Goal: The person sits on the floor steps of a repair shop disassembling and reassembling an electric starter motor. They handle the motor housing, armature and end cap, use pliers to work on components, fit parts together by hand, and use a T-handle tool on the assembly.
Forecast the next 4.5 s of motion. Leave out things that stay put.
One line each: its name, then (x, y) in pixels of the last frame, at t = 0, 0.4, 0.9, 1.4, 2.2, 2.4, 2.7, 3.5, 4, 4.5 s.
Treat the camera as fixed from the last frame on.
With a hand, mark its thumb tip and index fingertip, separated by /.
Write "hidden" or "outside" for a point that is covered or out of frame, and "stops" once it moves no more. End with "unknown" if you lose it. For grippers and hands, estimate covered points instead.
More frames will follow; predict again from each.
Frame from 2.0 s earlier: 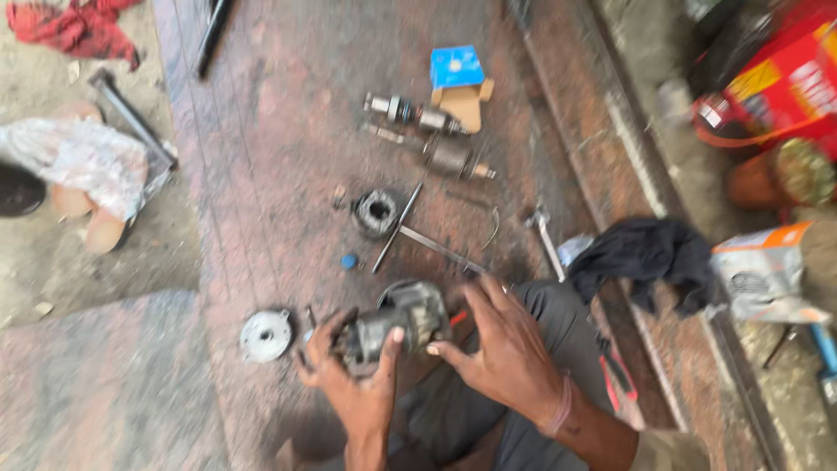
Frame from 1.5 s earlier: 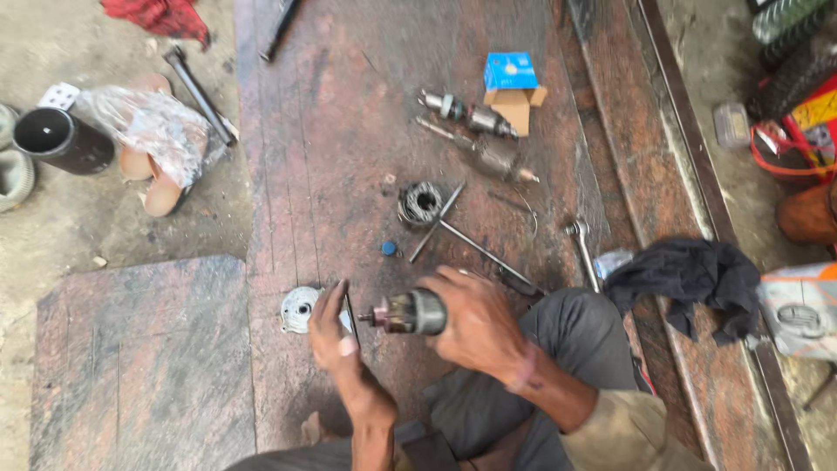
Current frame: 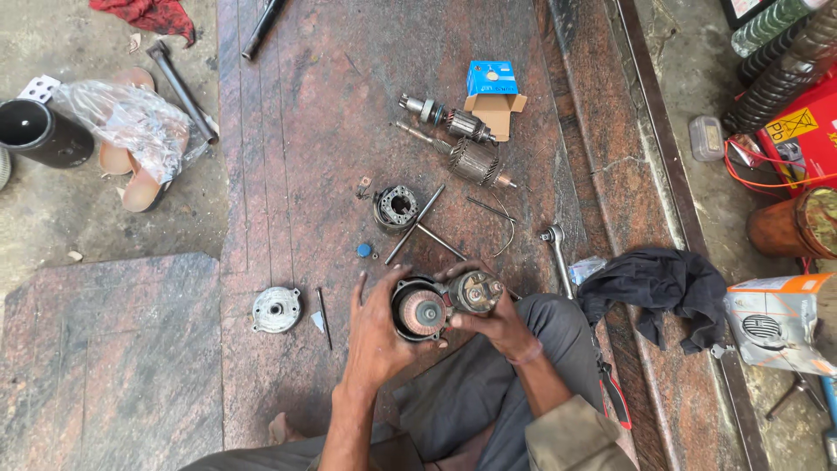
starter motor assembly with armature and solenoid: (442, 305) (434, 307) (385, 306) (397, 315) (399, 315) (399, 319) (413, 334) (417, 337) (366, 323) (372, 329)
red-handled pliers: (612, 390) (612, 390) (612, 390) (612, 390) (612, 390) (612, 390) (612, 390) (612, 390) (612, 390) (648, 425)
left hand: (437, 347)/(402, 272) (446, 343)/(400, 289) (415, 360)/(386, 311) (425, 368)/(396, 317) (428, 375)/(398, 325) (435, 379)/(400, 329) (449, 405)/(423, 346) (457, 407)/(421, 349) (399, 377)/(370, 329) (406, 387)/(374, 335)
right hand: (452, 321)/(453, 275) (491, 312)/(471, 262) (439, 358)/(422, 339) (434, 387)/(442, 360) (435, 389)/(434, 367) (434, 388)/(432, 369) (434, 399)/(426, 395) (440, 395)/(442, 389) (601, 382)/(622, 363) (640, 413)/(628, 398)

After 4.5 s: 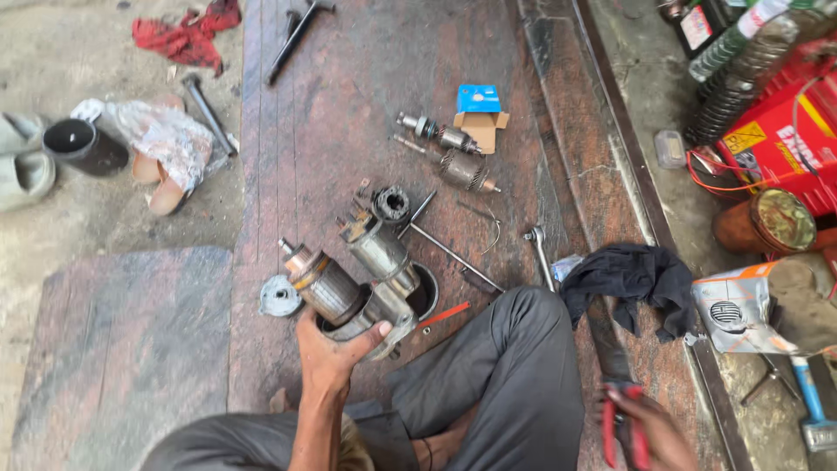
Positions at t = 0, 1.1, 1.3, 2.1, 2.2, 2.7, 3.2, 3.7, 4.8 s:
starter motor assembly with armature and solenoid: (360, 281) (315, 273) (314, 274) (308, 277) (308, 275) (312, 277) (306, 277) (279, 288) (368, 268)
red-handled pliers: (620, 399) (403, 353) (397, 356) (446, 366) (447, 358) (424, 361) (413, 369) (416, 365) (634, 360)
left hand: (387, 328)/(362, 289) (340, 303)/(310, 283) (339, 302)/(311, 284) (336, 310)/(311, 288) (336, 311)/(311, 288) (338, 313)/(314, 287) (333, 310)/(311, 288) (302, 308)/(281, 299) (398, 298)/(344, 266)
right hand: (612, 388)/(603, 377) (446, 379)/(415, 310) (443, 385)/(403, 321) (468, 380)/(435, 352) (452, 378)/(432, 349) (471, 409)/(433, 335) (447, 407)/(435, 327) (447, 403)/(438, 335) (621, 395)/(639, 346)

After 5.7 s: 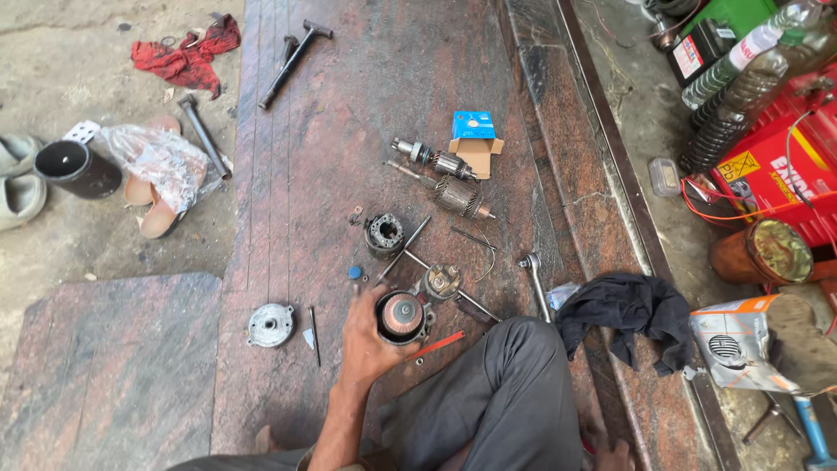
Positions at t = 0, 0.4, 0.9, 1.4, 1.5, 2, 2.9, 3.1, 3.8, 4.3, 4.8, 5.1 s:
starter motor assembly with armature and solenoid: (415, 305) (415, 304) (416, 309) (413, 310) (412, 307) (419, 307) (426, 267) stops
dark field housing with brush holder: (383, 235) (383, 235) (386, 229) (466, 231) (494, 246) (463, 387) (358, 359) (354, 360) (358, 359) (359, 349) stops
orange hacksaw blade: (438, 344) (438, 344) (438, 344) (438, 344) (438, 344) (438, 344) (438, 344) (438, 344) (422, 337) (420, 337) (418, 345) (410, 350)
left hand: (416, 341)/(386, 288) (418, 343)/(389, 287) (416, 341)/(394, 288) (420, 338)/(392, 290) (422, 339)/(389, 288) (419, 360)/(374, 299) (306, 369)/(295, 309) (330, 407)/(314, 341) (356, 388)/(339, 339) (371, 369)/(333, 328) (371, 369)/(339, 332) (368, 369)/(331, 337)
right hand: (574, 422)/(585, 394) (462, 257)/(465, 226) (358, 238)/(381, 188) (454, 227)/(464, 206) (470, 252)/(495, 226) (443, 421)/(471, 364) (357, 399)/(347, 338) (362, 392)/(354, 330) (433, 347)/(426, 332) (428, 353)/(425, 327) (428, 351)/(427, 332) (403, 352)/(402, 340)

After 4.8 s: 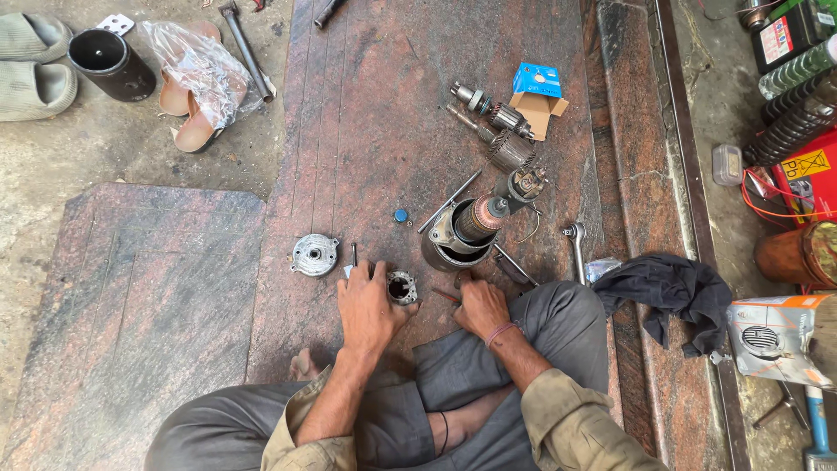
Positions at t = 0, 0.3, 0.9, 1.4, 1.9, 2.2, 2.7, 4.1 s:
orange hacksaw blade: (447, 296) (448, 297) (399, 274) (401, 276) (395, 266) (400, 270) (381, 283) (381, 292)
left hand: (416, 307)/(388, 267) (415, 307)/(380, 271) (399, 305)/(375, 276) (394, 304)/(373, 275) (384, 302)/(372, 273) (382, 301)/(374, 273) (375, 299)/(372, 277) (372, 290)/(358, 269)
right hand: (463, 301)/(464, 283) (448, 296)/(448, 284) (415, 293)/(403, 267) (415, 294)/(403, 267) (410, 294)/(400, 268) (412, 294)/(403, 268) (393, 305)/(385, 273) (396, 313)/(386, 281)

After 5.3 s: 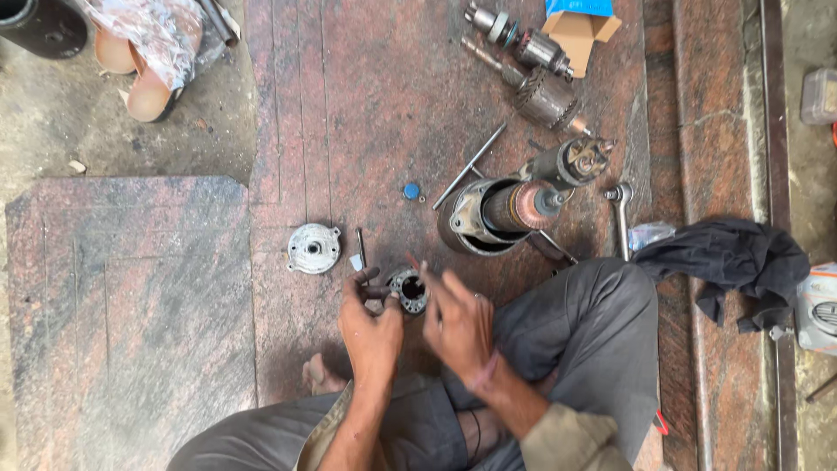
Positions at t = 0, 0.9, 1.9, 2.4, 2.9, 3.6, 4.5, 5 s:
dark field housing with brush holder: (407, 290) (408, 291) (407, 289) (408, 290) (410, 294) (411, 297) (415, 316) (427, 344)
orange hacksaw blade: (418, 267) (418, 267) (414, 267) (416, 279) (496, 273) (527, 259) stops
left hand: (390, 294)/(373, 272) (389, 297)/(371, 269) (389, 295)/(370, 265) (388, 297)/(371, 268) (376, 291)/(363, 264) (420, 330)/(383, 252) (400, 328)/(396, 276) (411, 376)/(422, 287)
right hand: (433, 312)/(418, 281) (429, 313)/(415, 278) (426, 304)/(412, 272) (429, 308)/(413, 276) (513, 283)/(512, 272) (459, 304)/(454, 281) (463, 368)/(458, 290) (489, 362)/(458, 306)

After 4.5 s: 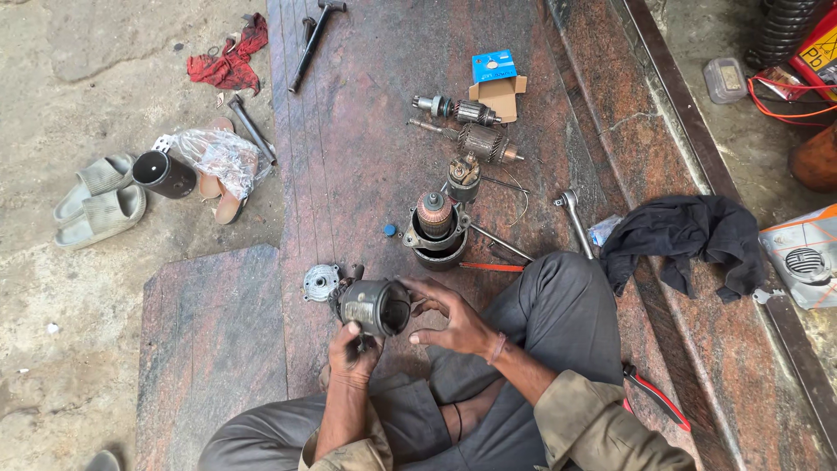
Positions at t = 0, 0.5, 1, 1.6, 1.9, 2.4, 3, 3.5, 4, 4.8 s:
dark field housing with brush holder: (374, 307) (378, 323) (393, 300) (410, 285) (395, 306) (418, 295) (406, 188) (423, 211) (411, 204) (393, 299)
left hand: (356, 312)/(361, 281) (357, 340)/(377, 284) (369, 294)/(380, 282) (393, 328)/(364, 288) (418, 331)/(395, 305) (459, 306)/(407, 278) (441, 201)/(388, 185) (452, 217)/(411, 203) (442, 211)/(394, 197) (415, 308)/(371, 287)
right hand: (411, 341)/(400, 281) (425, 330)/(403, 294) (398, 337)/(407, 263) (426, 295)/(417, 275) (422, 310)/(407, 299) (458, 289)/(427, 281) (446, 267)/(420, 253) (442, 264)/(425, 253) (447, 260)/(435, 260) (469, 247)/(471, 225)

